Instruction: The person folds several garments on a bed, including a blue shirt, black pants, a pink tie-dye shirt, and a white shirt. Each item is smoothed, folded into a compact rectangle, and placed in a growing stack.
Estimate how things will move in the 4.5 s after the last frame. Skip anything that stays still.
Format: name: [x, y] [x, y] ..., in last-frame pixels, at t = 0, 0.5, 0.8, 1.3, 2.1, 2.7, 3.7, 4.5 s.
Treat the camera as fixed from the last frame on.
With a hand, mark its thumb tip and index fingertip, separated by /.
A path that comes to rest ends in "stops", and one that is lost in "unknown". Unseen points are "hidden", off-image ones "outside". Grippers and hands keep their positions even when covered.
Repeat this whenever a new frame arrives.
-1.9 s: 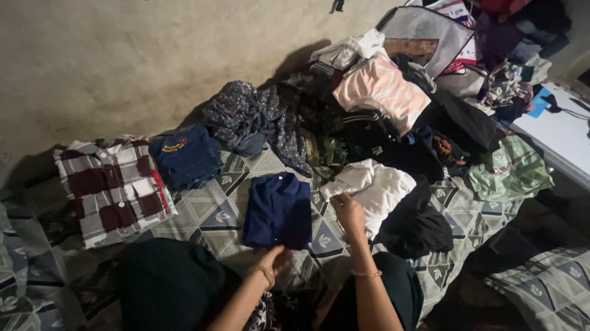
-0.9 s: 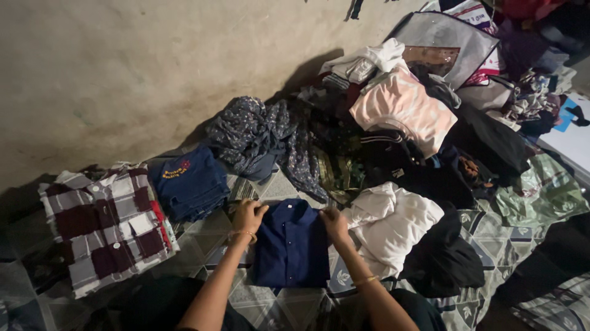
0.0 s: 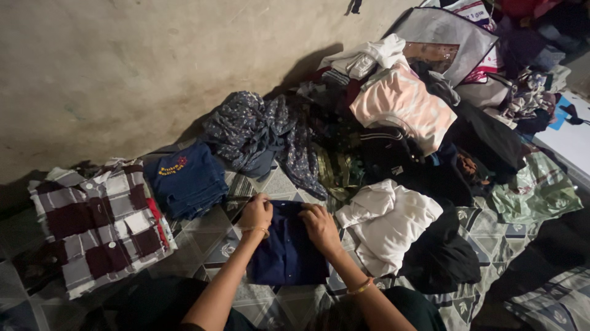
navy blue button-up shirt: [289, 245] [288, 243] [288, 246] [288, 240] [164, 201] [84, 226] [109, 221] [98, 222]
left hand: [268, 200]/[268, 197] [271, 199]/[266, 192] [286, 208]/[283, 208] [270, 230]/[251, 223] [152, 205]/[129, 188] [56, 226]/[13, 217] [136, 182]/[113, 162] [263, 194]/[270, 195]
right hand: [305, 220]/[302, 215] [305, 218]/[307, 212] [304, 223]/[305, 216] [318, 231]/[328, 232] [205, 207]/[225, 186] [221, 238]/[225, 221] [236, 249]/[238, 232] [340, 206]/[344, 202]

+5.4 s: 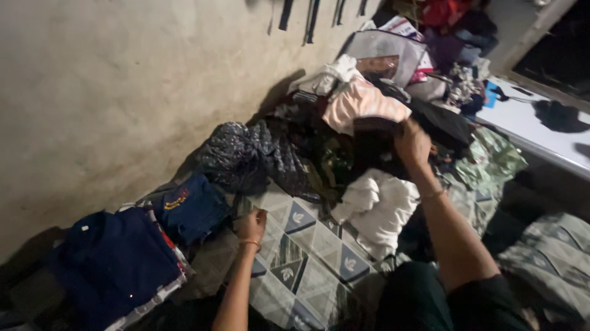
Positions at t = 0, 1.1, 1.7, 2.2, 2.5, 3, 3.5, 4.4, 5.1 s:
black pants with striped waistband: [380, 145] [347, 182] [345, 226] [333, 242] [336, 241] [302, 243] [306, 242] [337, 238] [335, 234]
left hand: [266, 213]/[264, 213] [313, 267]/[306, 250] [259, 252]/[261, 246] [231, 245]/[213, 245] [237, 232]/[219, 230] [201, 235]/[182, 238] [198, 236]/[180, 237] [322, 245]/[309, 224] [294, 234]/[286, 219]
right hand: [394, 129]/[403, 125] [422, 132]/[423, 123] [426, 194]/[412, 189] [444, 203]/[435, 209] [429, 211]/[438, 212] [394, 213]/[403, 212] [392, 214]/[409, 215] stops

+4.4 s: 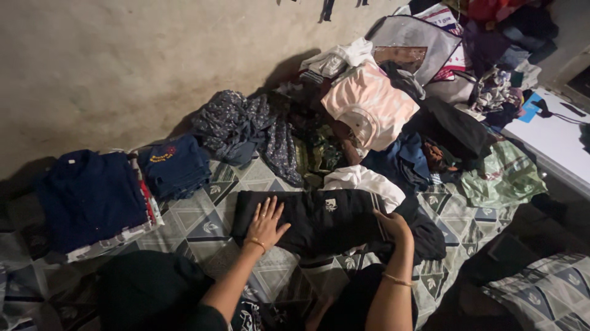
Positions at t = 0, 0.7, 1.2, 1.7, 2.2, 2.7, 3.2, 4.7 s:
black pants with striped waistband: [313, 221] [313, 218] [313, 219] [290, 221] [263, 216] [267, 214] [272, 217] [166, 167]
left hand: [290, 223]/[282, 200] [270, 208]/[265, 192] [296, 212]/[290, 188] [275, 191]/[277, 186] [259, 191]/[249, 174] [257, 193]/[243, 177] [247, 199]/[258, 202] [202, 192]/[199, 170]
right hand: [372, 209]/[384, 218] [373, 207]/[384, 214] [373, 209]/[382, 215] [324, 203]/[328, 190] [280, 210]/[288, 196] [264, 221]/[275, 197] [292, 203]/[289, 195] [288, 225]/[301, 211]

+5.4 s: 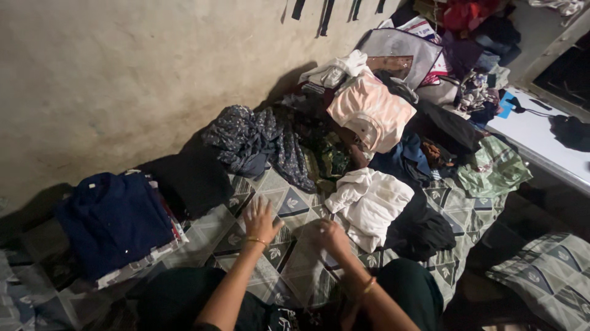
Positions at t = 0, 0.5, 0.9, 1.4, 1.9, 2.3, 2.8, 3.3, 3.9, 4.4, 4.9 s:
pink tie-dye shirt: [371, 111] [372, 108] [371, 105] [339, 156] [392, 205] [341, 193] [284, 219] [293, 211] [299, 215] [293, 210] [297, 208]
left hand: [283, 225]/[270, 201] [284, 229]/[270, 206] [287, 228]/[271, 205] [313, 191]/[303, 180] [318, 183]/[319, 167] [306, 192]/[297, 183] [233, 248]/[217, 235] [261, 277]/[260, 278] [201, 266]/[206, 261] [206, 215]/[199, 214] [220, 237]/[208, 227]
right hand: [315, 235]/[315, 226] [381, 139]/[385, 140] [380, 128]/[378, 135] [393, 93]/[384, 95] [570, 127]/[550, 120] [312, 49]/[311, 26] [309, 189]/[303, 181] [347, 258]/[345, 232] [394, 246]/[385, 230] [373, 226]/[375, 220] [381, 215]/[385, 215]

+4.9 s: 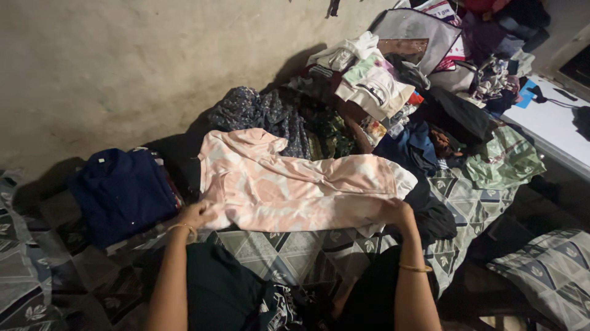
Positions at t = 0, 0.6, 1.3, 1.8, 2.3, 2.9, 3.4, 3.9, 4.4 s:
pink tie-dye shirt: [297, 190] [292, 192] [295, 205] [294, 201] [294, 202] [296, 203] [292, 203] [297, 198] [299, 190]
left hand: [222, 215]/[211, 206] [215, 218]/[202, 211] [219, 206]/[212, 205] [205, 188]/[195, 188] [226, 202]/[224, 197] [232, 189]/[227, 189] [260, 138]/[259, 135] [254, 123]/[250, 125] [226, 105]/[214, 98]
right hand: [381, 201]/[385, 200] [388, 211]/[390, 206] [389, 210]/[398, 209] [389, 203]/[400, 204] [388, 196]/[399, 195] [390, 195]/[398, 195] [386, 192]/[394, 193] [391, 195]/[400, 197] [408, 147]/[400, 142]

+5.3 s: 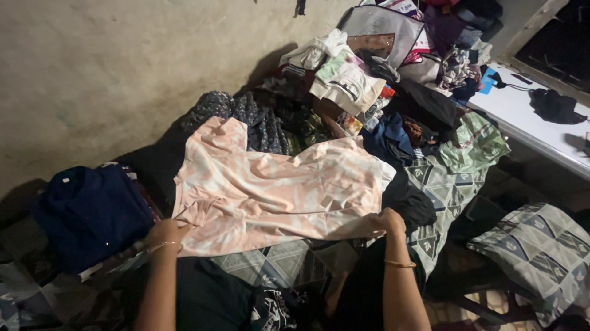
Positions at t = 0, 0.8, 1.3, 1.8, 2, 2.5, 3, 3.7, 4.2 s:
left hand: [190, 227]/[178, 230] [186, 251]/[163, 238] [183, 249]/[170, 240] [186, 256]/[174, 242] [180, 234]/[175, 230] [165, 257]/[159, 249] [207, 225]/[200, 219] [211, 194]/[207, 193] [222, 229]/[213, 229]
right hand: [368, 217]/[379, 218] [377, 192]/[382, 192] [364, 208]/[372, 209] [373, 224]/[377, 223] [387, 221]/[385, 216] [383, 235]/[388, 240] [356, 211]/[360, 212] [348, 202]/[351, 203] [348, 204]/[350, 204]

